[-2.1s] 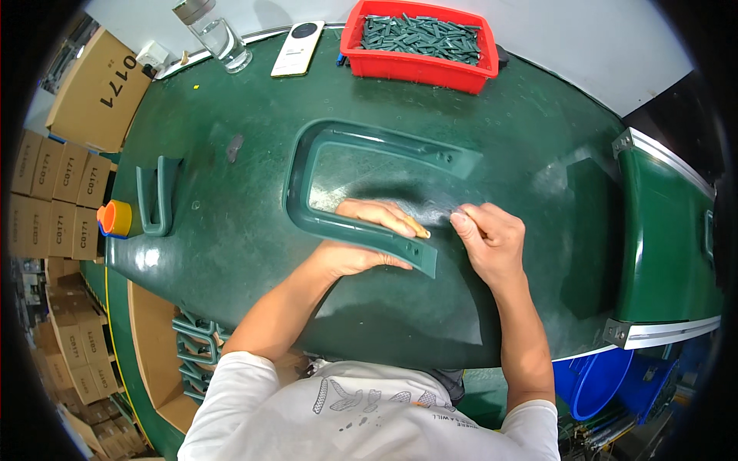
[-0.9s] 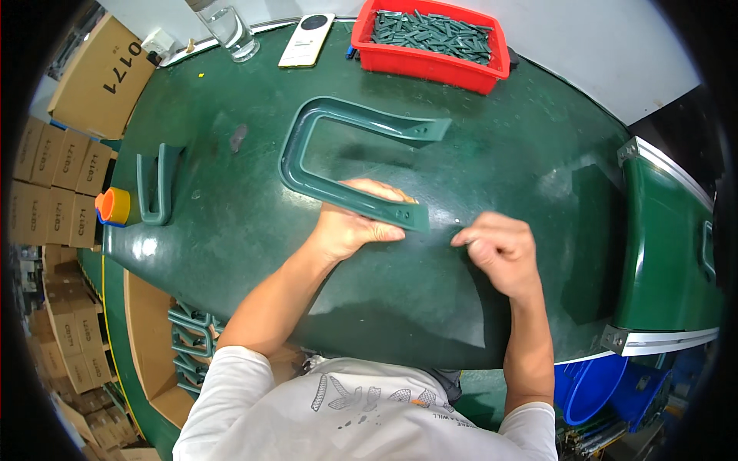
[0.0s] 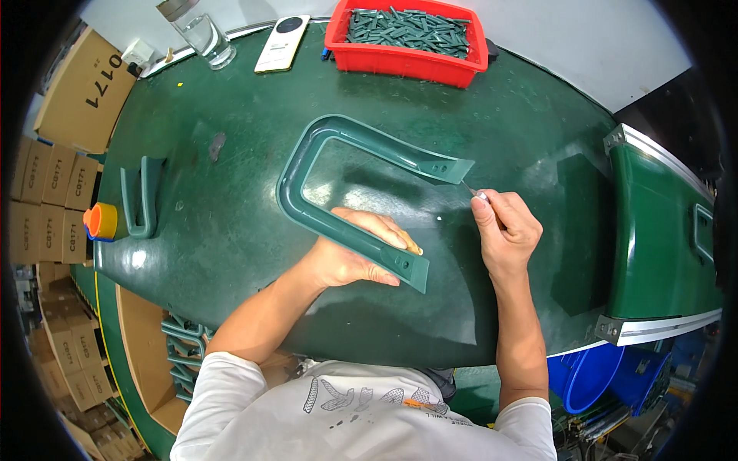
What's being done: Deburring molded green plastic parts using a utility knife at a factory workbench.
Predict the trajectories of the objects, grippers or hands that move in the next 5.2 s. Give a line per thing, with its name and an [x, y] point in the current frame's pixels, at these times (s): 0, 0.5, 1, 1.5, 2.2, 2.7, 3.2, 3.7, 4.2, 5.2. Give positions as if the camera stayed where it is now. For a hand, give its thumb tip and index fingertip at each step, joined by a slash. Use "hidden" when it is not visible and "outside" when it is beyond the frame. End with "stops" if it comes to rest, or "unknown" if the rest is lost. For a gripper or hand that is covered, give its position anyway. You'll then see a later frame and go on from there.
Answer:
green U-shaped plastic handle: [297, 167] [308, 174] [313, 173] [287, 146] [299, 146] [316, 143] [109, 313] [176, 404] [185, 405] [194, 398]
yellow utility knife: [479, 196] [512, 221] [505, 243] [505, 264] [496, 247] [486, 225] [508, 222] [514, 214] stops
left hand: [396, 292]/[402, 247] [398, 304]/[405, 265] [396, 301]/[407, 266] [371, 250]/[374, 207] [329, 233]/[353, 192] [352, 212]/[374, 197] [148, 298]/[160, 297] [217, 386]/[222, 395] [233, 402]/[233, 409] [231, 404]/[222, 393]
right hand: [474, 198]/[480, 193] [527, 182]/[499, 206] [507, 211]/[487, 243] [503, 248]/[489, 265] [496, 221]/[480, 246] [476, 202]/[466, 209] [505, 180]/[488, 187] [509, 177]/[491, 177] unknown

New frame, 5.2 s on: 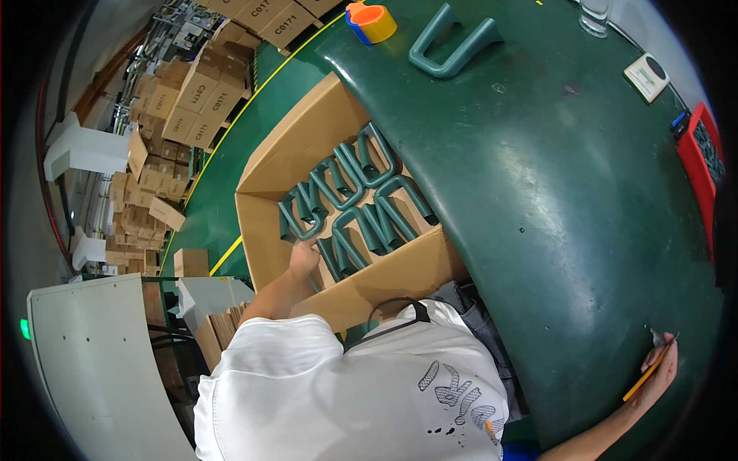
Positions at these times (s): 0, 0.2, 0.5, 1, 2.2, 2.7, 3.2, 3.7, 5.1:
green U-shaped plastic handle: hidden hidden hidden hidden [661, 290] [642, 288] [642, 285] [664, 257] [672, 316]
yellow utility knife: [648, 371] [645, 371] [636, 374] hidden [652, 329] [651, 307] [654, 307] [634, 318] [603, 349]
left hand: [313, 250]/[316, 237] [307, 247]/[311, 237] [331, 162]/[339, 151] [614, 296]/[623, 309] [645, 207]/[640, 203] [638, 206]/[637, 201] [643, 225]/[643, 215] [636, 257]/[642, 237] [637, 242]/[665, 229]

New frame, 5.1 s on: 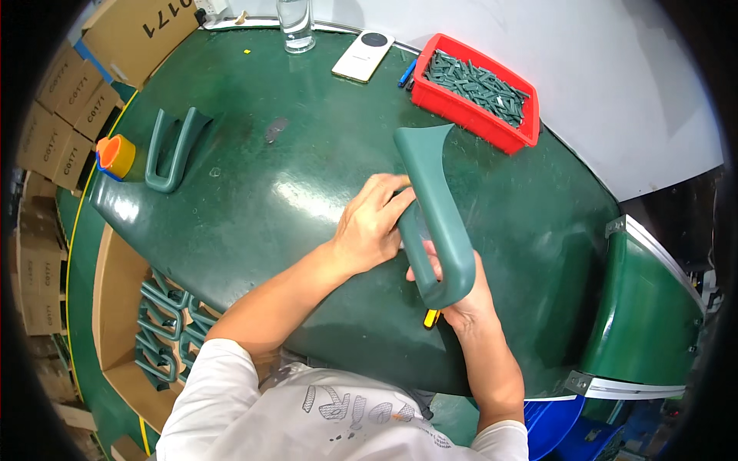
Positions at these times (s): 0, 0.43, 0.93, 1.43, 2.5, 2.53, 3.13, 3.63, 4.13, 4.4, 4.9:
green U-shaped plastic handle: [450, 271] [386, 168] [392, 165] [396, 162] [306, 153] [307, 153] [312, 154] [328, 164] [333, 163] [329, 159] [325, 145]
yellow utility knife: [432, 315] [472, 257] [447, 256] [446, 255] [460, 270] [460, 270] [451, 270] [456, 258] [459, 270] [449, 282] [426, 298]
left hand: [401, 213]/[419, 186] [419, 247]/[421, 224] [419, 251]/[417, 228] [415, 254]/[414, 232] [402, 260]/[404, 224] [402, 261]/[404, 224] [403, 268]/[408, 228] [413, 290]/[418, 250] [413, 283]/[420, 247] [411, 280]/[417, 243] [407, 243]/[401, 208]
right hand: [421, 257]/[418, 247] [464, 250]/[469, 246] [444, 256]/[452, 252] [443, 254]/[453, 252] [448, 268]/[455, 267] [447, 269]/[454, 268] [443, 271]/[451, 270] [452, 259]/[459, 257] [456, 268]/[456, 282] [449, 277]/[451, 290] [428, 295]/[437, 296]

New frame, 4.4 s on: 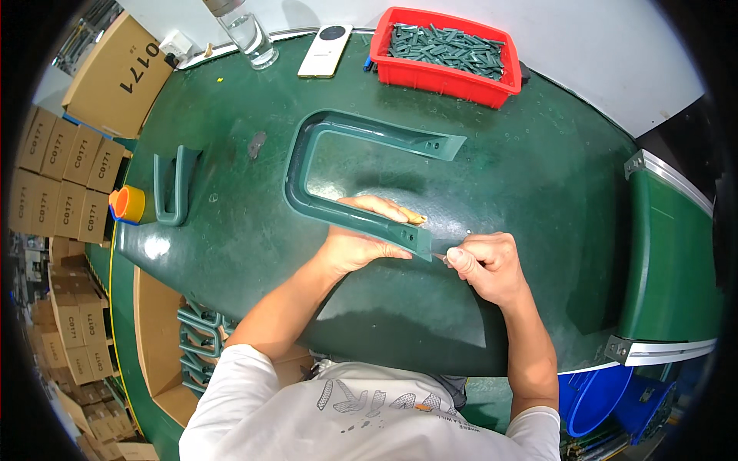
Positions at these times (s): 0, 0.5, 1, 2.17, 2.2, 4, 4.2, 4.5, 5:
green U-shaped plastic handle: [299, 161] [292, 150] [307, 153] [321, 160] [320, 160] [332, 166] [331, 166] [332, 167] [314, 146]
yellow utility knife: [450, 258] [431, 278] [466, 232] [493, 205] [491, 205] [509, 248] [508, 248] [507, 248] [504, 255]
left hand: [407, 263]/[405, 223] [396, 226]/[383, 191] [408, 239]/[398, 205] [412, 281]/[412, 238] [412, 281]/[412, 236] [406, 301]/[412, 260] [406, 300]/[413, 259] [406, 299]/[412, 259] [402, 253]/[397, 213]
right hand: [447, 253]/[456, 266] [430, 276]/[444, 275] [455, 237]/[467, 227] [491, 208]/[496, 206] [490, 208]/[494, 206] [512, 209]/[496, 239] [511, 209]/[495, 239] [510, 210]/[495, 240] [498, 213]/[487, 242]

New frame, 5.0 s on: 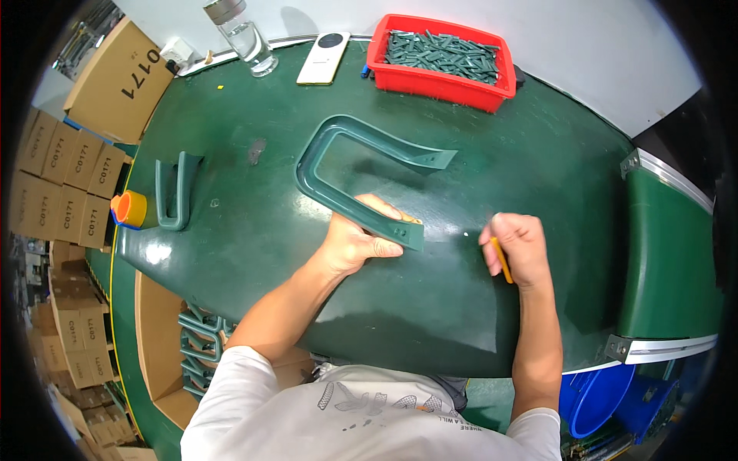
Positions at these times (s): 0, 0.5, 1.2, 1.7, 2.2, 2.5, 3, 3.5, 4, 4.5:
green U-shaped plastic handle: [314, 150] [325, 147] [344, 151] [349, 166] [349, 166] [350, 168] [319, 153] [121, 280] [200, 399] [233, 407]
yellow utility knife: [500, 256] [517, 230] [490, 230] [408, 251] [409, 254] [412, 255] [488, 244] [514, 212] stops
left hand: [400, 254]/[395, 216] [348, 234]/[365, 193] [341, 212]/[371, 193] [325, 186]/[373, 214] [331, 187]/[372, 216] [341, 190]/[373, 218] [355, 185]/[360, 189] [186, 296]/[194, 305] [224, 390]/[230, 403] [250, 401]/[256, 414]
right hand: [494, 215]/[484, 243] [525, 190]/[509, 210] [479, 233]/[476, 224] [414, 268]/[415, 249] [417, 268]/[417, 252] [423, 267]/[420, 249] [472, 216]/[460, 214] [505, 182]/[494, 172] stops

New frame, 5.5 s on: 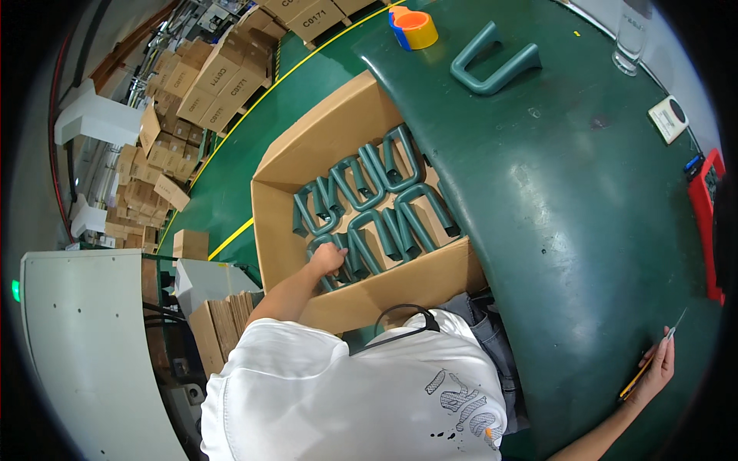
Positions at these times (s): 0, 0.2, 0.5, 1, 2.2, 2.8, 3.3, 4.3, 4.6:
yellow utility knife: [647, 364] [650, 360] [653, 352] hidden [668, 355] [654, 359] [646, 365] [642, 372] [658, 351]
flat cardboard divider sheet: [204, 337] [204, 337] [204, 337] [207, 364] [243, 221] [356, 207] [357, 203] [483, 192] [483, 192]
left hand: [346, 249]/[338, 264] [332, 229]/[327, 238] [262, 224]/[264, 231] [227, 342]/[216, 352] [282, 239]/[283, 232] [391, 265]/[391, 257] [402, 193]/[392, 172] unknown
right hand: [664, 340]/[666, 326] [665, 337]/[666, 323] [670, 326]/[670, 312] [679, 328]/[674, 319] [684, 337]/[687, 320] [672, 338]/[673, 323] [664, 344]/[664, 332] [652, 352]/[654, 341] [649, 356]/[652, 345]

